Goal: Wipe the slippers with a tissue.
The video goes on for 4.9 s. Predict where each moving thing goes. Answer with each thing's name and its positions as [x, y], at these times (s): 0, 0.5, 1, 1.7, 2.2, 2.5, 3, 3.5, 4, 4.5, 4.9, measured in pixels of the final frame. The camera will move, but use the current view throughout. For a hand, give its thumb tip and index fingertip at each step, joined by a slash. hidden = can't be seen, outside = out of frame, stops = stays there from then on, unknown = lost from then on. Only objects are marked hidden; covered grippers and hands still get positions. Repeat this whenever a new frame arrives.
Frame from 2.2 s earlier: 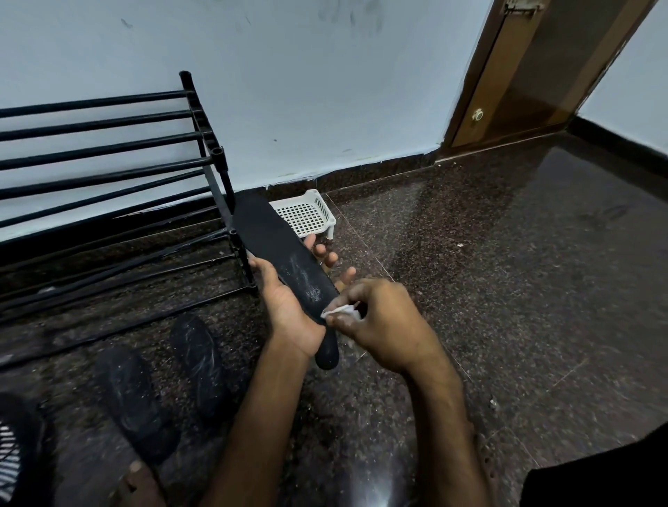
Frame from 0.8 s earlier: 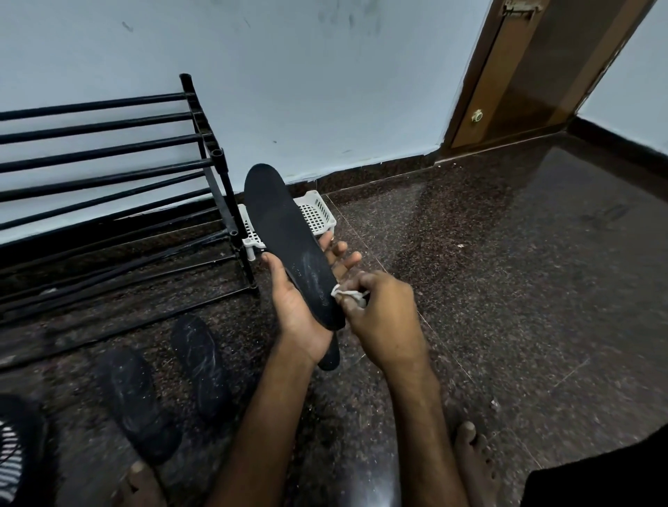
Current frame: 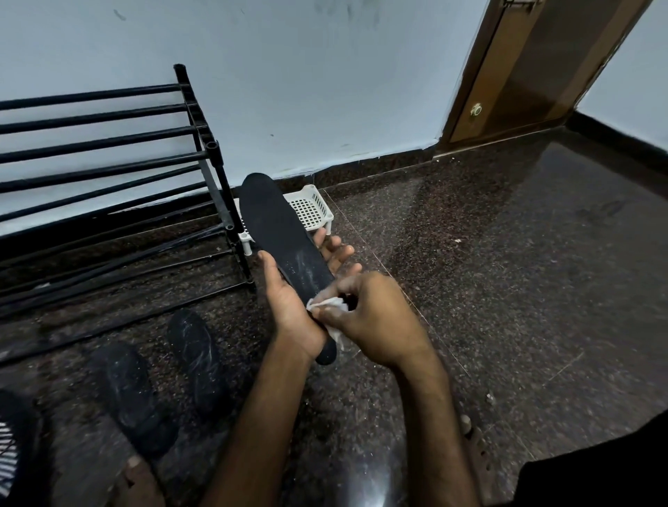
black insole: [287, 247] [286, 242] [279, 248] [274, 234] [277, 232] [290, 233] [291, 235] [292, 232] [290, 233] [292, 235] [296, 231]
white tissue: [329, 306] [349, 284] [327, 310] [338, 312] [338, 297] [352, 276] [344, 277] [326, 288] [346, 274] [330, 293] [329, 279]
left hand: [271, 248]/[332, 236] [267, 244]/[330, 232] [259, 247]/[321, 232] [259, 239]/[321, 225] [259, 237]/[324, 224] [270, 238]/[331, 228] [276, 244]/[335, 232] [283, 247]/[341, 236] [277, 246]/[334, 233] [279, 249]/[335, 236] [285, 242]/[338, 232]
right hand: [316, 309]/[316, 306] [333, 288]/[337, 286] [315, 312]/[314, 309] [322, 316]/[326, 314] [326, 305]/[323, 296] [338, 284]/[337, 277] [335, 279]/[337, 273] [315, 290]/[311, 284] [334, 275]/[336, 272] [316, 295]/[317, 292] [317, 279]/[316, 272]

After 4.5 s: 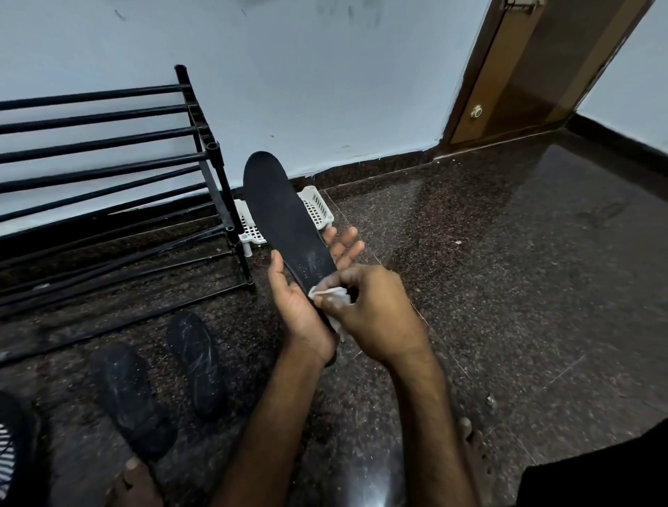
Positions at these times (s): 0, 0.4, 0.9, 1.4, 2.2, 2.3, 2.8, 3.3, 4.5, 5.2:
black insole: [293, 236] [298, 233] [310, 235] [313, 233] [323, 235] [323, 235] [327, 232] [341, 241] [354, 262] [283, 232]
white tissue: [331, 295] [330, 281] [352, 268] [333, 278] [354, 262] [360, 272] [336, 273] [364, 233] [384, 167] [332, 299]
left hand: [280, 251]/[336, 238] [286, 244]/[339, 234] [297, 248]/[345, 238] [302, 250]/[352, 241] [309, 249]/[354, 243] [305, 249]/[355, 243] [310, 253]/[373, 250] [319, 253]/[368, 252] [334, 250]/[391, 271] [262, 234]/[311, 222]
right hand: [317, 297]/[318, 294] [318, 281]/[317, 274] [340, 268]/[342, 264] [323, 279]/[322, 273] [344, 260]/[344, 256] [347, 268]/[349, 265] [327, 269]/[326, 262] [359, 233]/[358, 222] [376, 171]/[377, 161] [315, 306]/[312, 299]

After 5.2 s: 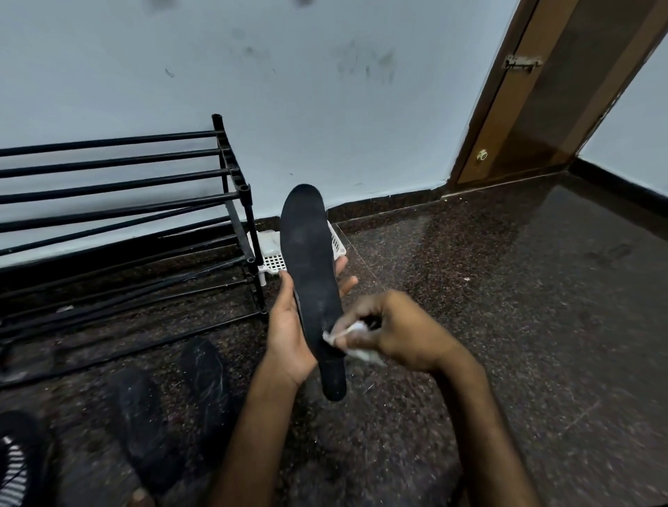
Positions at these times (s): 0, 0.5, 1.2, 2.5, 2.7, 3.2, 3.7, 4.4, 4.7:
black insole: [312, 272] [313, 274] [305, 309] [283, 344] [286, 339] [297, 334] [285, 344] stops
dusty black insole: [209, 395] [209, 395] [209, 395] [209, 395] [209, 395] [209, 395] [210, 392] [239, 377] [293, 367]
white tissue: [353, 335] [335, 337] [383, 329] [379, 334] [371, 339] [366, 346] [316, 355] [325, 361] [341, 377]
left hand: [288, 270]/[332, 260] [288, 278]/[330, 268] [293, 309]/[322, 300] [271, 350]/[276, 349] [277, 350]/[273, 348] [287, 349]/[279, 346] [188, 387]/[161, 404] [239, 397]/[235, 386] [290, 379]/[293, 368]
right hand: [336, 341]/[333, 333] [327, 349]/[321, 341] [371, 320]/[367, 315] [375, 328]/[377, 322] [367, 333]/[369, 328] [364, 340]/[366, 334] [316, 349]/[316, 344] [324, 354]/[324, 345] [334, 365]/[325, 362]

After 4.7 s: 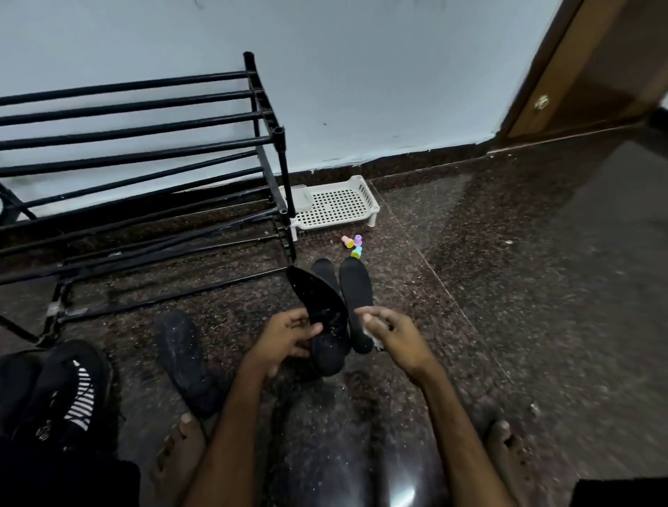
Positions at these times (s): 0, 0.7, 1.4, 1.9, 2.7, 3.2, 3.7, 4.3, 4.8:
dusty black insole: [324, 318] [349, 278] [341, 278] [320, 282] [313, 270] [307, 256] [359, 251] [372, 242] [324, 341]
white tissue: [371, 329] [389, 307] [381, 306] [368, 305] [363, 296] [371, 221] [449, 299] [427, 327] [378, 334]
left hand: [321, 328]/[324, 319] [309, 313]/[316, 292] [289, 298]/[289, 303] [293, 226]/[314, 236] [263, 216]/[310, 217] [258, 198]/[331, 202] [308, 191]/[398, 194] [321, 183]/[420, 189] [318, 286]/[353, 317]
right hand: [364, 318]/[355, 314] [363, 300]/[362, 301] [354, 300]/[355, 304] [339, 304]/[348, 314] [334, 296]/[345, 311] [365, 231]/[368, 203] [453, 289]/[433, 279] [426, 314]/[421, 307] [382, 338]/[379, 342]

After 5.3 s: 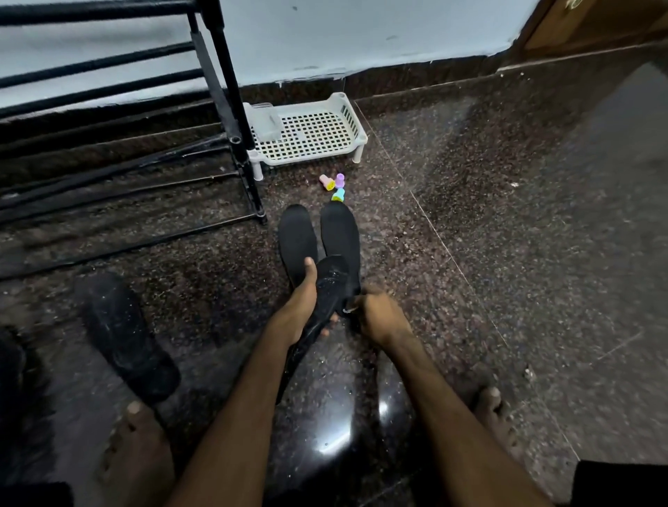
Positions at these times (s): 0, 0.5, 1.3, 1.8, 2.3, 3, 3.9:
black insole: [342, 249] [349, 252] [362, 263] [337, 252] [338, 258] [337, 253] hidden
dusty black insole: [313, 322] [313, 324] [325, 320] [320, 328] [276, 328] [272, 327] [300, 223]
white tissue: [353, 305] [360, 304] [379, 313] [355, 293] [352, 291] [353, 280] [423, 405]
left hand: [312, 254]/[339, 286] [313, 258]/[345, 292] [326, 258]/[344, 290] [317, 267]/[346, 303] [249, 266]/[293, 284] [240, 257]/[291, 277] [169, 90]/[361, 72]
right hand: [359, 317]/[350, 311] [362, 308]/[353, 304] [378, 317]/[381, 316] [360, 297]/[352, 296] [360, 294]/[352, 291] [359, 283]/[353, 282] [404, 430]/[400, 422]

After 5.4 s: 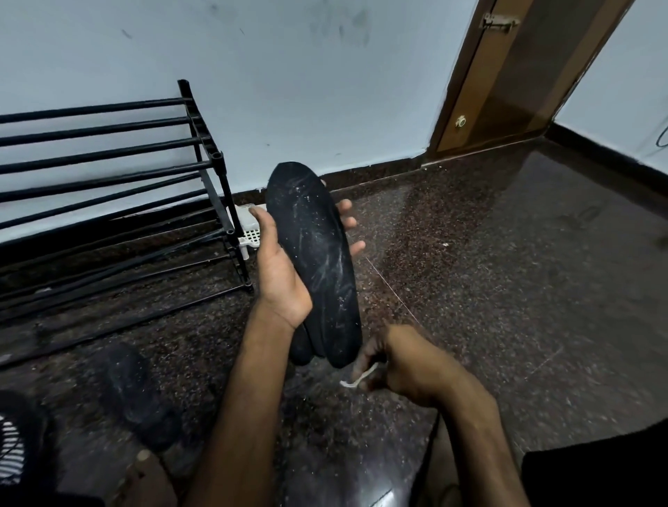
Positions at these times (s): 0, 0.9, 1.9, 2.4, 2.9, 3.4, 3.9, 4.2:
dusty black insole: [316, 261] [355, 288] [348, 300] [353, 303] [342, 297] [339, 301] [343, 303] [341, 306]
white tissue: [361, 376] [421, 211] [372, 220] [374, 211] [339, 225] [363, 231] [361, 212] [375, 220]
left hand: [267, 205]/[338, 205] [319, 217]/[376, 226] [342, 227]/[377, 234] [334, 237]/[383, 240] [314, 225]/[361, 231] [314, 228]/[366, 233] [323, 228]/[373, 237] [320, 227]/[371, 239]
right hand: [364, 384]/[354, 382] [410, 209]/[412, 194] [366, 222]/[367, 207] [367, 215]/[367, 200] [336, 227]/[333, 211] [356, 232]/[354, 217] [354, 214]/[354, 197] [368, 219]/[367, 203]

